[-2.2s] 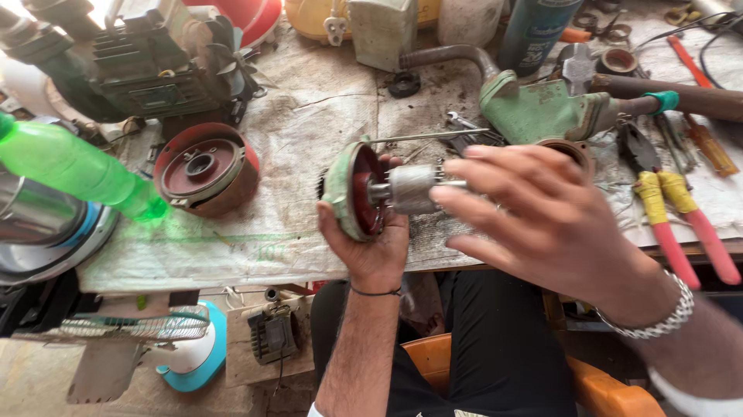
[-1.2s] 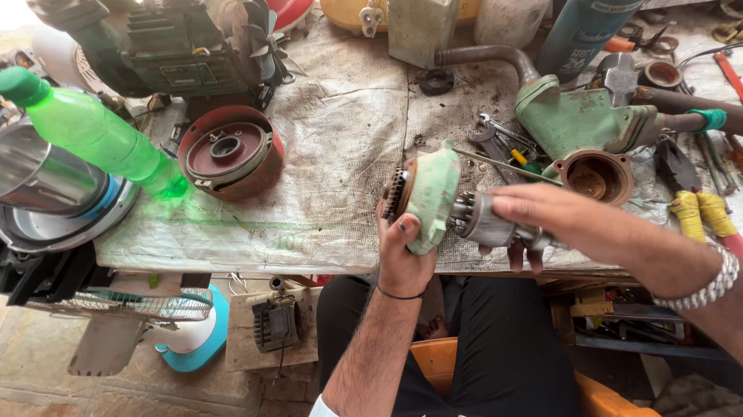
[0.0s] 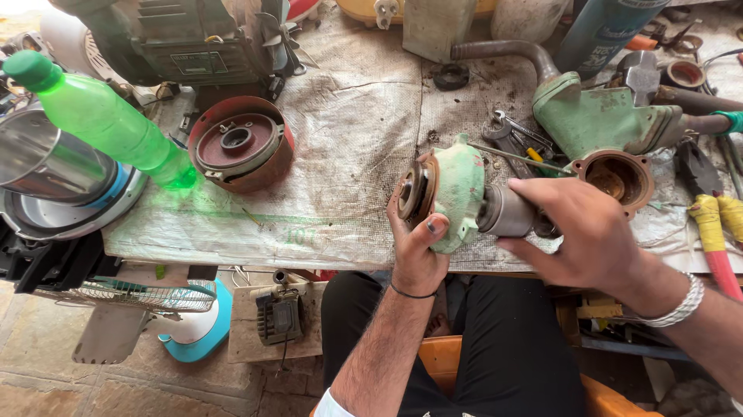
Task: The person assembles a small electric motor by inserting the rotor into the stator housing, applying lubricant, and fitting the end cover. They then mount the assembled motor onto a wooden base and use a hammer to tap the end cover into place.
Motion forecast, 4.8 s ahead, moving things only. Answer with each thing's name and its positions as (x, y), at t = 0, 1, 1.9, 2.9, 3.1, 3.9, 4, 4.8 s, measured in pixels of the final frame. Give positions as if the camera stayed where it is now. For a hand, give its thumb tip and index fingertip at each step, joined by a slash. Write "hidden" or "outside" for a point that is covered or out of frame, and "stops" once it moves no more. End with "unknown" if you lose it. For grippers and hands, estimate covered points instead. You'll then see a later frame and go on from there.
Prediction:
rotor with green end cover: (474, 203) (479, 205) (473, 209) (466, 209) (466, 209) (453, 205) stops
left hand: (439, 218)/(435, 160) (454, 225)/(441, 160) (441, 228)/(436, 164) (419, 224)/(441, 171) (418, 227)/(436, 175) (402, 218)/(432, 156) (401, 217)/(431, 158) (399, 219)/(424, 158)
right hand: (506, 241)/(519, 187) (510, 244)/(519, 188) (495, 242)/(523, 200) (505, 254)/(508, 195) (507, 243)/(514, 192) (500, 246)/(522, 209) (504, 240)/(518, 205) (497, 239)/(513, 209)

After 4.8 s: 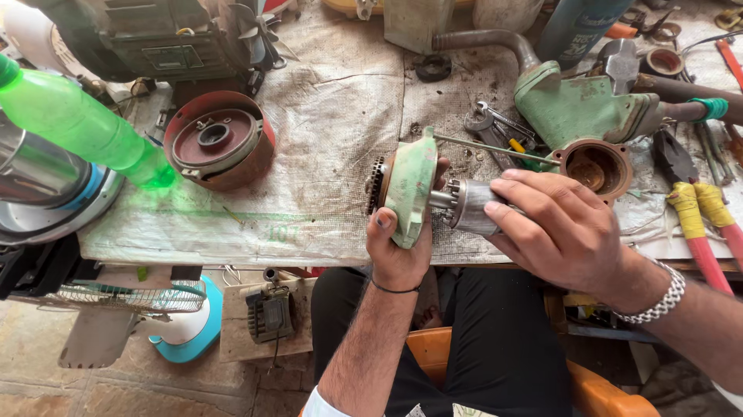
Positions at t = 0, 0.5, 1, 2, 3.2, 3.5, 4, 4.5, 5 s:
rotor with green end cover: (439, 198) (431, 196) (431, 197) (431, 199) (418, 191) (416, 188) (418, 190) (388, 192) (374, 191)
green pump head with pipes: (572, 111) (572, 111) (572, 111) (572, 111) (567, 120) (598, 121) (640, 105) stops
green and yellow screwdriver: (522, 153) (522, 153) (522, 153) (522, 153) (522, 153) (522, 153) (522, 153) (515, 164) (564, 138)
dark steel wrench: (493, 141) (493, 141) (493, 141) (493, 141) (493, 141) (493, 141) (493, 141) (493, 141) (545, 129)
left hand: (384, 214)/(409, 151) (382, 211)/(407, 150) (382, 214)/(406, 154) (383, 216)/(408, 155) (360, 204)/(385, 150) (360, 199)/(384, 147) (366, 204)/(384, 146) (316, 211)/(367, 152) (300, 212)/(354, 154)
right hand: (482, 231)/(496, 200) (480, 229)/(492, 194) (473, 228)/(483, 190) (478, 239)/(483, 187) (524, 150)/(555, 81) (568, 161)/(578, 90) (532, 158)/(545, 121) (504, 203)/(523, 144) (567, 172)/(576, 132)

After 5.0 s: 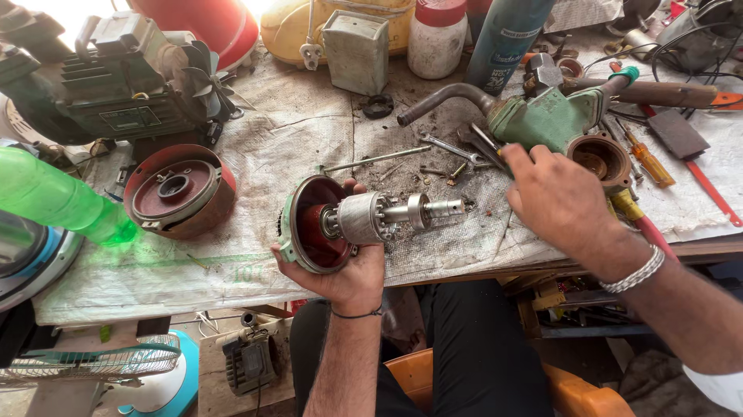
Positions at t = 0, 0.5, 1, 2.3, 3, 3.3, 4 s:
rotor with green end cover: (340, 221) (342, 223) (346, 222) (348, 221) (450, 199) (474, 184) (503, 171)
dark steel wrench: (484, 148) (466, 139) (466, 139) (466, 139) (466, 139) hidden hidden
left hand: (269, 250)/(317, 188) (271, 250)/(320, 189) (277, 248)/(326, 189) (280, 249)/(324, 188) (474, 238)/(397, 194) (478, 241)/(435, 182) (486, 248)/(459, 196)
right hand: (513, 183)/(514, 148) (457, 183)/(461, 175) (436, 175)/(440, 172) (497, 167)/(495, 158) (448, 245)/(465, 187) (485, 220)/(483, 164) (528, 188)/(532, 131)

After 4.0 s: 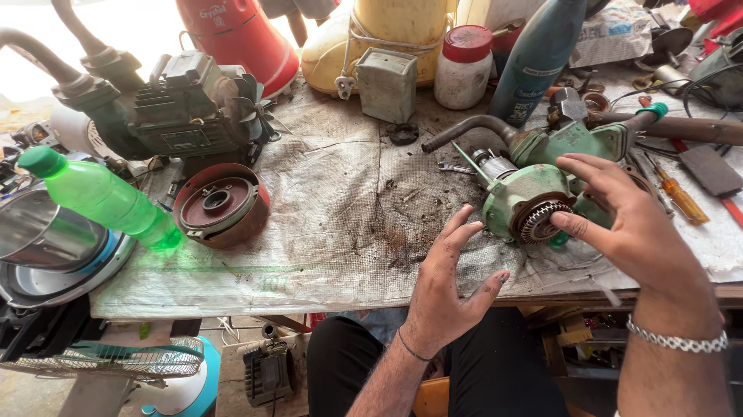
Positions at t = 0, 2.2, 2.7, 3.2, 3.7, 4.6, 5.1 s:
motor stator housing on wooden base: (268, 374) (293, 357) (272, 409) outside (117, 412) (331, 185) (369, 175)
left hand: (506, 275)/(480, 222) (287, 336)/(273, 341) (250, 383)/(250, 400) outside (23, 367)/outside (326, 74)/(286, 96) (376, 61)/(339, 68)

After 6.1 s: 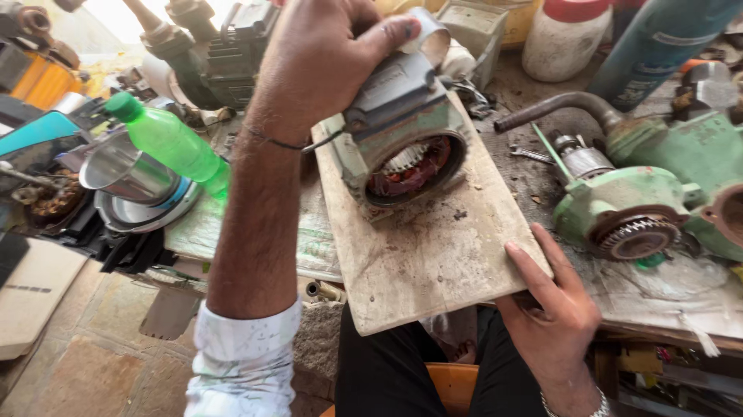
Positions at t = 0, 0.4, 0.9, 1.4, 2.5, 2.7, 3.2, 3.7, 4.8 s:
motor stator housing on wooden base: (401, 145) (402, 139) (398, 146) (351, 159) (347, 159) (353, 160) (395, 135) (408, 139) (412, 123)
left hand: (412, 30)/(387, 49) (417, 25)/(394, 21) (412, 21)/(390, 25) (310, 63)/(303, 76) (322, 67)/(316, 76) (334, 58)/(322, 72) (398, 6)/(371, 10) (406, 20)/(374, 1) (408, 174)/(356, 87)
right hand: (493, 280)/(512, 243) (499, 277)/(515, 245) (497, 280)/(512, 249) (469, 289)/(518, 253) (449, 318)/(477, 274) (448, 315)/(479, 272) (492, 279)/(548, 246) (510, 278)/(545, 242) (462, 316)/(564, 261)

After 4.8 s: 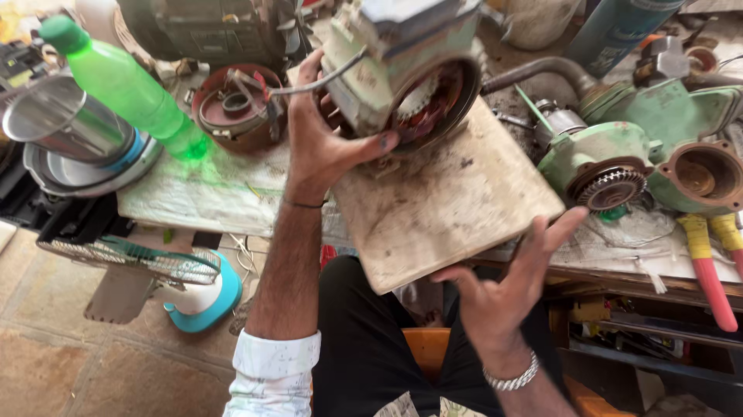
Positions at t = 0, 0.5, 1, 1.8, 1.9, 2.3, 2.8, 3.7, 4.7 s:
rotor with green end cover: (592, 160) (592, 160) (588, 163) (649, 144) (674, 149) (661, 199) (588, 247) (522, 222) (505, 184)
motor stator housing on wooden base: (401, 79) (404, 87) (393, 90) (394, 86) (392, 86) (387, 87) (408, 86) stops
left hand: (392, 136)/(336, 44) (394, 156)/(337, 61) (392, 163)/(319, 65) (387, 165)/(329, 60) (384, 165)/(326, 66) (382, 172)/(304, 61) (532, 327)/(476, 155) (487, 273)/(450, 163) (460, 216)/(438, 140)
right hand: (441, 276)/(538, 218) (504, 262)/(601, 211) (531, 191)/(653, 138) (620, 172)/(730, 117) (649, 192)/outside (568, 261)/outside (517, 274)/(683, 282) (494, 281)/(598, 198) (450, 232)/(571, 150)

